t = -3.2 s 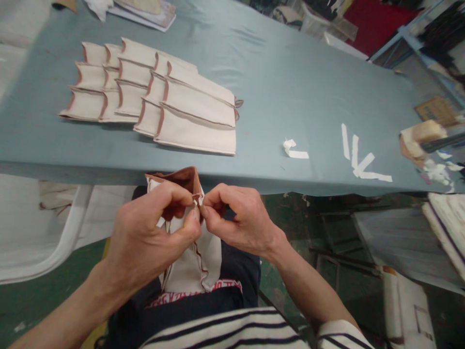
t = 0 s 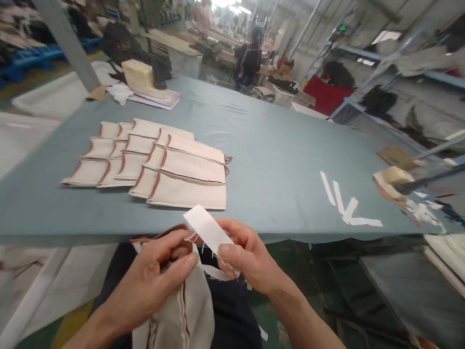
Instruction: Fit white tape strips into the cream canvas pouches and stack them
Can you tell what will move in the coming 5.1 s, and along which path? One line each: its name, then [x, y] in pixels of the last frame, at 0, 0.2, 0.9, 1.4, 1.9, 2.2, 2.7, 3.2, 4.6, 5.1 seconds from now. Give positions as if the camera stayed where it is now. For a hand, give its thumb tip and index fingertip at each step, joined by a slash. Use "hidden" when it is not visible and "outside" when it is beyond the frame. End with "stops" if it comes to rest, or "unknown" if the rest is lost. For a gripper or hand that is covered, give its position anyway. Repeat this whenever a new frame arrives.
cream canvas pouch with brown lining: [178, 296] [171, 302] [139, 331] [153, 330] [153, 332] [150, 332] [143, 341] [132, 343] [119, 314] [145, 311]
white tape strip: [209, 231] [186, 260] [175, 271] [176, 264] [160, 275] [158, 279] [149, 305] [137, 314] [136, 291] [159, 288]
right hand: [209, 251]/[194, 237] [184, 283]/[175, 263] [177, 293]/[180, 293] [170, 282]/[174, 251] [144, 279]/[166, 278] [138, 283]/[168, 282] [121, 311]/[163, 299] [116, 308]/[148, 309] [120, 284]/[147, 295] [153, 276]/[168, 288]

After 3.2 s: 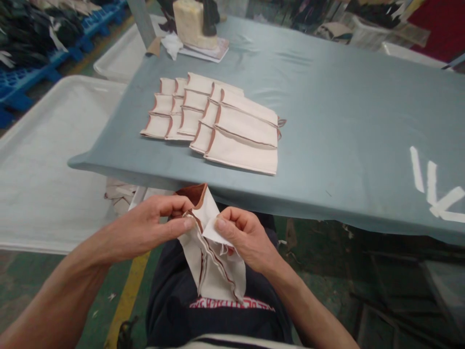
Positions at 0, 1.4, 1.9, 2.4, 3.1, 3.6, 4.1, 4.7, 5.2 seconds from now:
cream canvas pouch with brown lining: [209, 250] [211, 225] [223, 230] [223, 226] [225, 229] [224, 228] [220, 224] [223, 220] [226, 224]
white tape strip: [217, 231] [221, 212] [231, 218] [233, 215] [235, 217] [234, 215] [230, 211] [231, 217] [234, 230]
left hand: [197, 219]/[188, 231] [213, 188]/[197, 221] unknown
right hand: [210, 219]/[219, 233] [214, 201]/[229, 218] [229, 206]/[238, 220] [235, 207]/[236, 217] [239, 208]/[241, 222] [238, 207]/[238, 219] [234, 200]/[233, 210] [225, 209]/[239, 220] [220, 226]/[239, 225]

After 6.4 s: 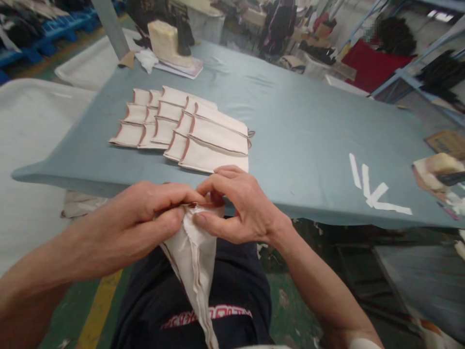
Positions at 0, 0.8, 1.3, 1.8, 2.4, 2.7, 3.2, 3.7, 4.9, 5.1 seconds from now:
cream canvas pouch with brown lining: [193, 254] [196, 255] [203, 254] [206, 253] [204, 258] [209, 257] [209, 256] [208, 259] [199, 254] [197, 253]
white tape strip: [195, 219] [192, 218] [205, 234] [208, 237] [205, 240] [210, 243] [203, 234] [204, 257] [194, 237] [196, 232]
left hand: [188, 215]/[201, 225] [182, 212]/[190, 213] [188, 220]/[202, 226] [190, 217]/[198, 226] unknown
right hand: [189, 217]/[196, 209] [195, 215]/[210, 216] [195, 219]/[206, 223] [216, 226]/[216, 232] [213, 228]/[213, 232] [213, 227]/[221, 229] [206, 217]/[219, 227] [196, 234]/[215, 242] [193, 212]/[198, 218] [195, 211]/[200, 220]

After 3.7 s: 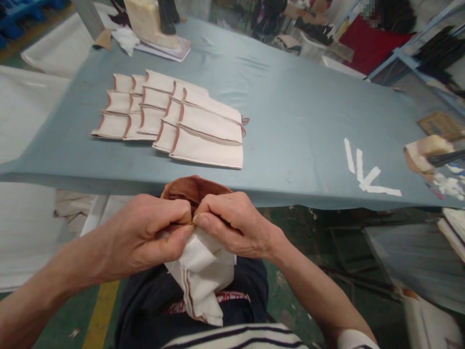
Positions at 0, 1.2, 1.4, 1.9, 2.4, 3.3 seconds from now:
cream canvas pouch with brown lining: [202, 250] [192, 246] [190, 246] [183, 242] [173, 236] [172, 235]
white tape strip: [198, 248] [187, 230] [189, 224] [186, 221] [193, 232] [193, 248]
left hand: [186, 225]/[161, 240] [182, 211]/[157, 232] [175, 205]/[148, 235] [165, 195]/[149, 224] [181, 195]/[162, 218] [181, 197]/[158, 217]
right hand: [187, 226]/[208, 233] [184, 204]/[190, 210] [185, 203]/[193, 212] [171, 232]/[200, 251] [189, 245]/[190, 282] [209, 240]/[216, 258]

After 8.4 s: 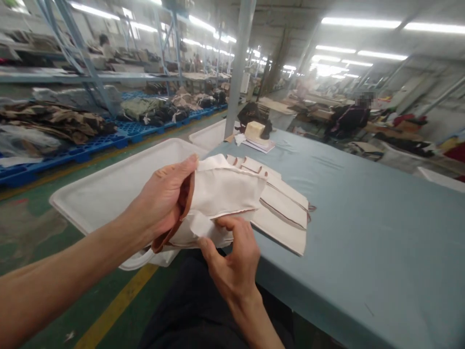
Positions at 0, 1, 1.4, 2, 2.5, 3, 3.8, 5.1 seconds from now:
cream canvas pouch with brown lining: [214, 199] [210, 195] [221, 198] [239, 278] [228, 286] [229, 307] [283, 304] [254, 307]
white tape strip: [203, 228] [129, 319] [226, 268] [256, 194] [253, 220] [243, 206] [312, 234] [296, 238]
left hand: [209, 158]/[199, 177] [221, 133]/[207, 153] [241, 153]/[213, 175] [251, 232]/[216, 234] [259, 253]/[218, 246] [270, 254]/[235, 242] [273, 258]/[251, 279] [256, 252]/[253, 263]
right hand: [202, 235]/[213, 230] [149, 261]/[163, 295] [239, 255]/[236, 277] [260, 180]/[254, 206] [242, 206]/[243, 226] [239, 220]/[244, 240] [316, 226]/[316, 248] [289, 256]/[275, 242]

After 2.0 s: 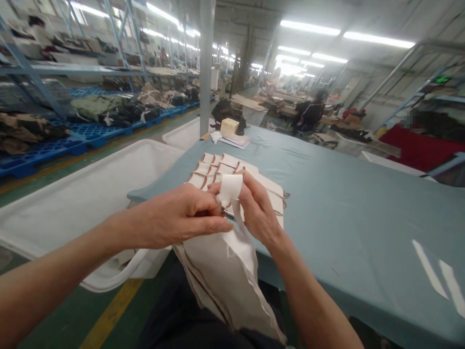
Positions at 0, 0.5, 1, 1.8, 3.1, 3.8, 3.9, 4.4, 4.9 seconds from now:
cream canvas pouch with brown lining: [222, 271] [212, 282] [215, 301] [265, 286] [240, 296] [242, 266] [241, 264] [248, 297] [244, 282]
white tape strip: [231, 189] [231, 214] [221, 203] [284, 219] [272, 225] [258, 236] [255, 237] [258, 252] [250, 249]
left hand: [230, 226]/[196, 234] [239, 245]/[199, 246] [249, 244]/[217, 239] [253, 246]/[236, 271] [238, 244]/[237, 255] [239, 245]/[238, 254] [239, 245]/[239, 253] [234, 251]/[238, 258] [229, 247]/[223, 258]
right hand: [232, 175]/[231, 201] [218, 202]/[223, 222] [218, 216]/[225, 235] [286, 211]/[289, 230] [267, 242]/[254, 232] [251, 246]/[241, 250] [249, 247]/[240, 250] [247, 260]/[246, 265] [241, 255]/[240, 258]

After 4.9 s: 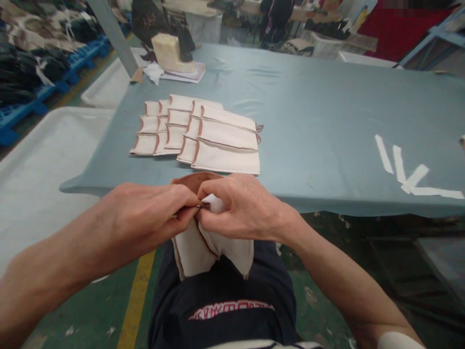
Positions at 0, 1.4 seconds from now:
white tape strip: [214, 203] [223, 219]
left hand: [184, 211]/[182, 224] [195, 223]/[183, 237]
right hand: [204, 212]/[203, 216] [211, 224]/[215, 231]

